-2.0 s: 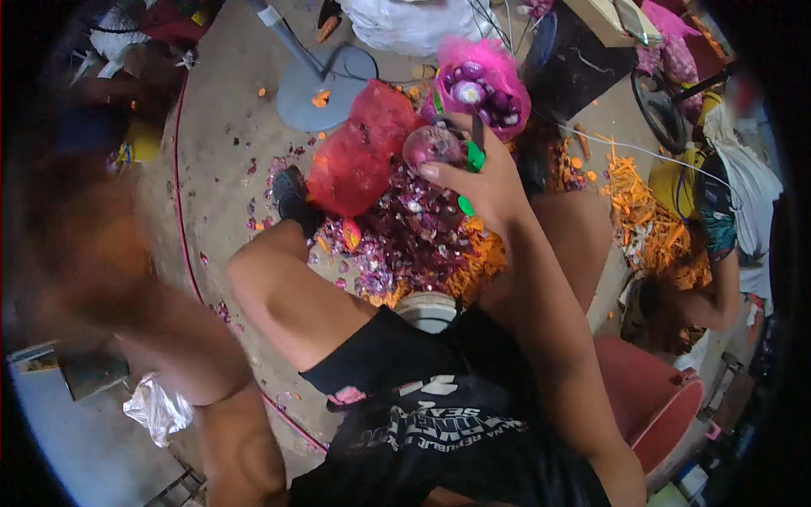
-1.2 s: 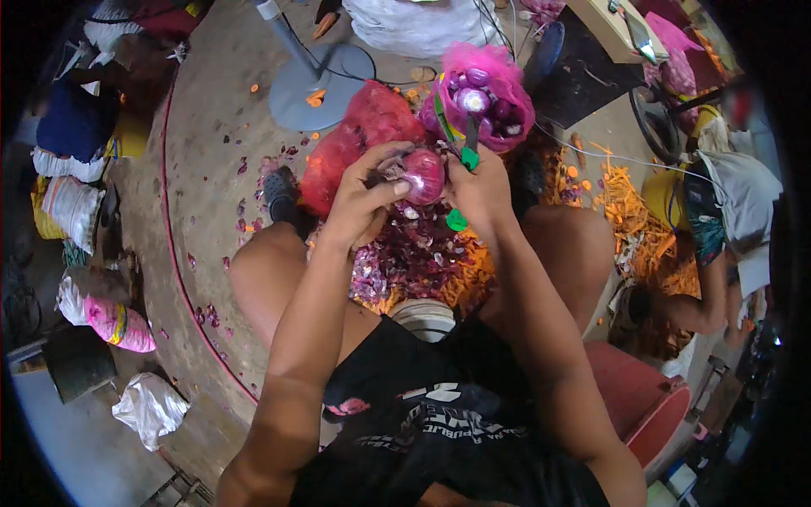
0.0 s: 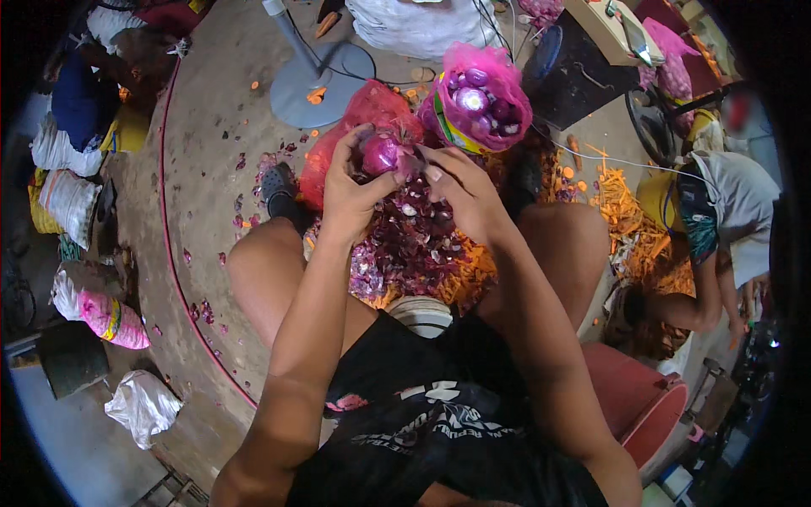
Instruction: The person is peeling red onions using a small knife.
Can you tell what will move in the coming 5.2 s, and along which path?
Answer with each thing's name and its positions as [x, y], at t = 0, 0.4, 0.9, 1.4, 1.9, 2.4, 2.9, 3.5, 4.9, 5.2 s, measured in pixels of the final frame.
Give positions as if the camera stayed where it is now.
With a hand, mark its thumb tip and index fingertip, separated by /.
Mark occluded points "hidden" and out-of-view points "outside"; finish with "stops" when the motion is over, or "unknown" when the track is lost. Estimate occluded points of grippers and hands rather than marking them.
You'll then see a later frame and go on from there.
small green-handled knife: [423, 160] [417, 156] [438, 184] [429, 188] [416, 158] [430, 177] [449, 191] [446, 188] [416, 169] [415, 161]
red onion: [383, 153] [388, 158] [391, 160] [385, 158] [387, 163] [389, 176] [401, 198] [387, 178] stops
left hand: [403, 177]/[375, 132] [410, 179]/[375, 133] [401, 182]/[383, 136] [398, 179]/[376, 132] [398, 186]/[381, 137] [372, 169]/[389, 159] [379, 205]/[398, 166] [349, 184]/[379, 147] [372, 183]/[375, 151] [374, 176]/[385, 156]
right hand: [431, 169]/[422, 155] [423, 167]/[416, 144] [437, 147]/[420, 144] [419, 171]/[413, 145] [415, 179]/[409, 144] [416, 180]/[409, 162] [442, 160]/[425, 161] [439, 170]/[428, 160] [415, 181]/[409, 159] [415, 182]/[411, 159]

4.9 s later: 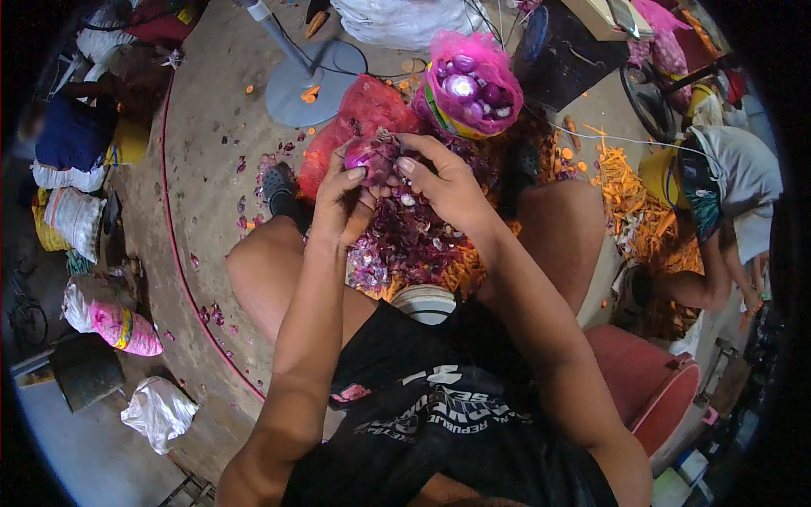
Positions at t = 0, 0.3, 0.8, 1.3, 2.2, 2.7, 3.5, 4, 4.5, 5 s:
small green-handled knife: [403, 155] [401, 147] [400, 152] [399, 158] [390, 155] [401, 160] [417, 167] [424, 170] [435, 157] [414, 175]
red onion: [371, 161] [376, 162] [371, 173] [359, 165] [368, 167] [378, 176] [384, 175] [384, 178] [391, 198] [371, 180]
left hand: [360, 171]/[362, 140] [362, 164]/[372, 144] [338, 154]/[372, 163] [349, 164]/[351, 139] [363, 169]/[360, 143] [377, 203]/[371, 145] [351, 169]/[374, 143] [384, 191]/[375, 136] [395, 233]/[367, 135] [385, 203]/[348, 140]
right hand: [402, 166]/[396, 146] [403, 167]/[398, 146] [414, 170]/[401, 145] [417, 168]/[409, 136] [404, 165]/[389, 145] [418, 148]/[409, 135] [384, 192]/[396, 158] [388, 201]/[395, 157] [403, 149]/[404, 159] [408, 181]/[403, 157]

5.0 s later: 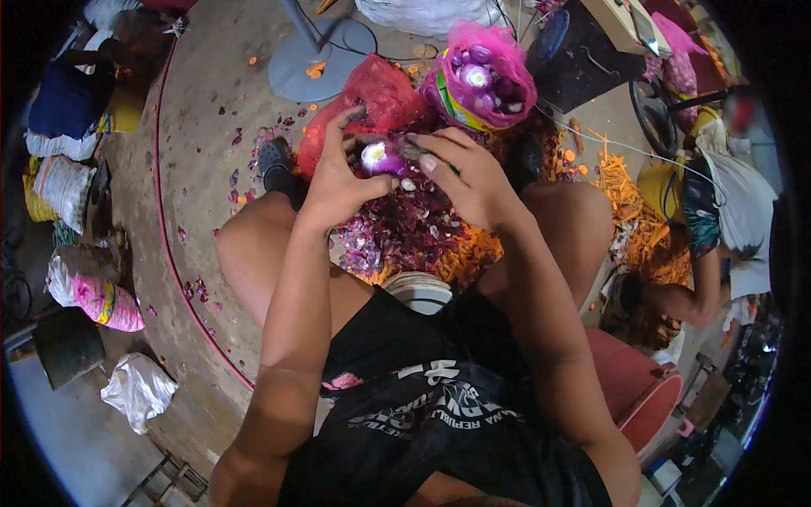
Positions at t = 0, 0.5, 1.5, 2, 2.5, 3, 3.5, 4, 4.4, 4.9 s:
small green-handled knife: [431, 157] [414, 147] [411, 129] [426, 128] [422, 127] [435, 118] [421, 130] [419, 131] [409, 140] [405, 141]
red onion: [383, 158] [386, 161] [384, 150] [379, 139] [390, 152] [383, 158] [379, 159] [377, 159] [378, 158] [372, 153]
left hand: [396, 184]/[362, 114] [393, 187]/[365, 111] [402, 168]/[367, 119] [383, 140]/[364, 117] [385, 158]/[385, 123] [378, 174]/[379, 123] [372, 171]/[371, 116] [368, 172]/[367, 113] [369, 171]/[365, 112] [363, 158]/[356, 108]
right hand: [425, 162]/[420, 138] [421, 154]/[407, 139] [421, 140]/[412, 127] [423, 140]/[423, 116] [430, 128]/[419, 119] [439, 130]/[433, 113] [429, 147]/[414, 128] [428, 146]/[412, 128] [424, 152]/[406, 133] [422, 156]/[403, 134]

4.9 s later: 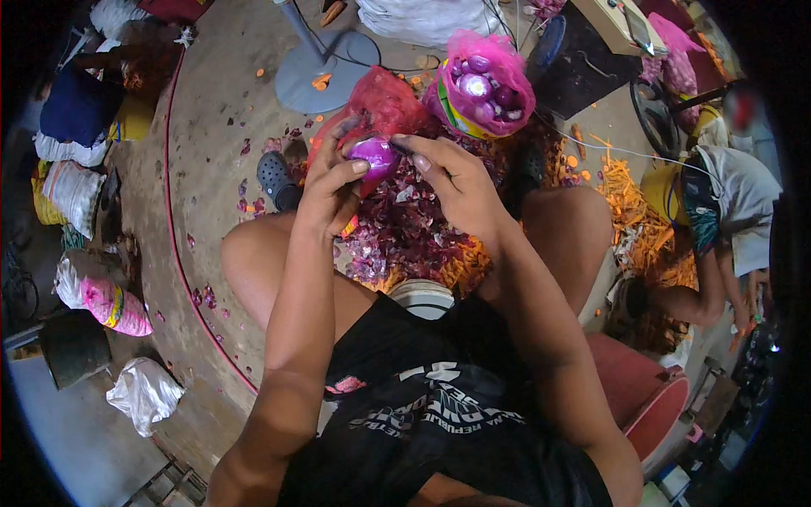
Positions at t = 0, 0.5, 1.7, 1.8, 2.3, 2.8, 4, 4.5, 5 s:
small green-handled knife: [403, 150] [432, 124] [644, 151] [640, 149] [647, 156] [640, 137] [488, 72] [462, 111] [438, 134]
red onion: [373, 161] [370, 167] [483, 111] [496, 110] [495, 108] [497, 100] stops
red onion: hidden hidden hidden hidden hidden hidden hidden [364, 111] [392, 121]
left hand: [363, 165]/[357, 119] [335, 182]/[361, 118] [497, 113]/[489, 96] [508, 114]/[507, 94] [501, 115]/[515, 102] [497, 116]/[509, 98] [338, 124]/[329, 122] [358, 100]/[358, 99] [393, 160]/[384, 93]
right hand: [419, 163]/[400, 142] [440, 142]/[427, 130] [684, 154]/[657, 168] [687, 151]/[662, 163] [696, 161]/[676, 162] [677, 129]/[662, 138] [487, 78]/[490, 69] [467, 120]/[457, 103] [396, 138]/[402, 118]

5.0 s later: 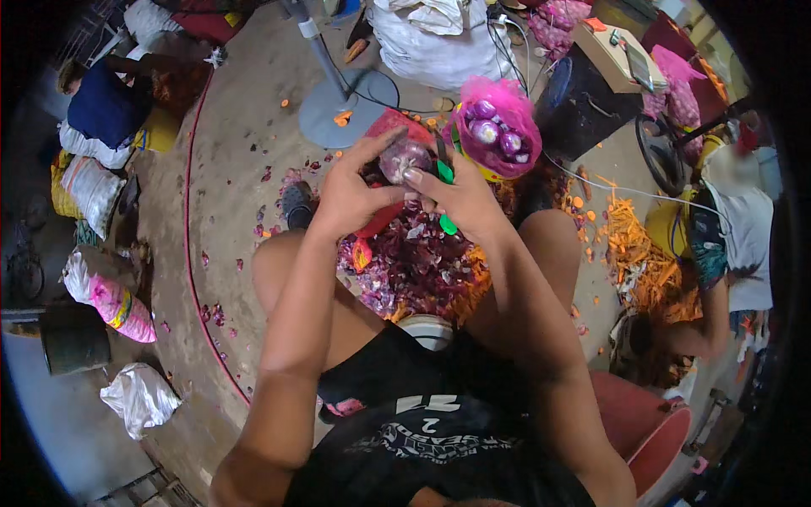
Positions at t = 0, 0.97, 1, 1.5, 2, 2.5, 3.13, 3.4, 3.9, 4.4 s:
small green-handled knife: [445, 175] [437, 180] [437, 181] [426, 173] [421, 165] [450, 196] [434, 199] [413, 175] stops
red onion: [404, 162] [402, 166] [402, 167] [401, 179] [399, 173] [403, 194] [383, 177] [388, 175] [394, 180] [391, 181]
left hand: [404, 198]/[399, 136] [410, 193]/[395, 148] [410, 194]/[395, 148] [402, 199]/[398, 158] [404, 195]/[393, 153] [388, 216]/[400, 170] [395, 195]/[382, 151] [398, 197]/[382, 154] [415, 205]/[393, 157] [412, 209]/[389, 159]
right hand: [408, 178]/[414, 159] [421, 182]/[421, 150] [420, 182]/[421, 150] [426, 186]/[421, 166] [429, 172]/[421, 165] [448, 164]/[432, 166] [427, 183]/[417, 179] [416, 188]/[409, 171] [417, 187]/[414, 164] [414, 193]/[414, 162]

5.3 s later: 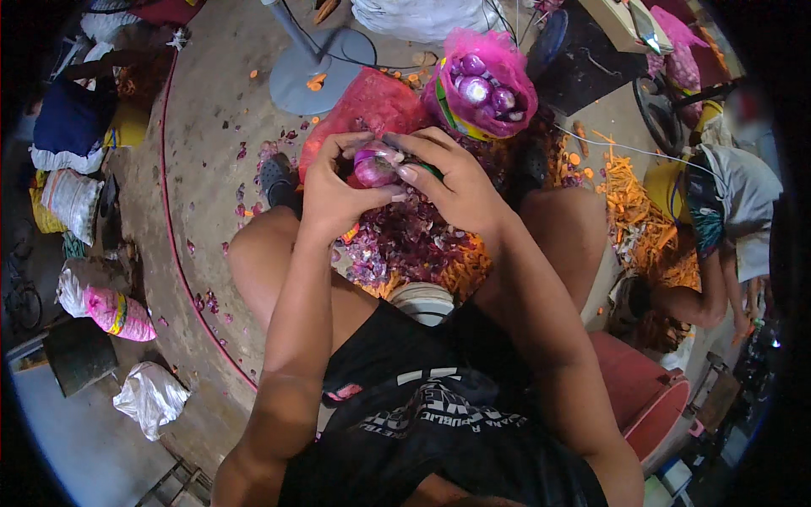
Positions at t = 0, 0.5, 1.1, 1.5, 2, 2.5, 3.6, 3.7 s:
small green-handled knife: [424, 165] [452, 151] [424, 166] [465, 153] [402, 146] [403, 143] [399, 146] [393, 152]
left hand: [400, 196]/[370, 140] [387, 217]/[366, 154] [400, 196]/[368, 140] [396, 210]/[375, 146] [399, 188]/[364, 138] [385, 165]/[387, 145] [389, 182]/[377, 137] [383, 173]/[374, 135]
right hand: [407, 173]/[394, 142] [437, 160]/[426, 129] [411, 174]/[400, 142] [451, 133]/[434, 139] [413, 160]/[402, 140] [419, 150]/[408, 135] [413, 160]/[398, 141] [412, 160]/[398, 143]

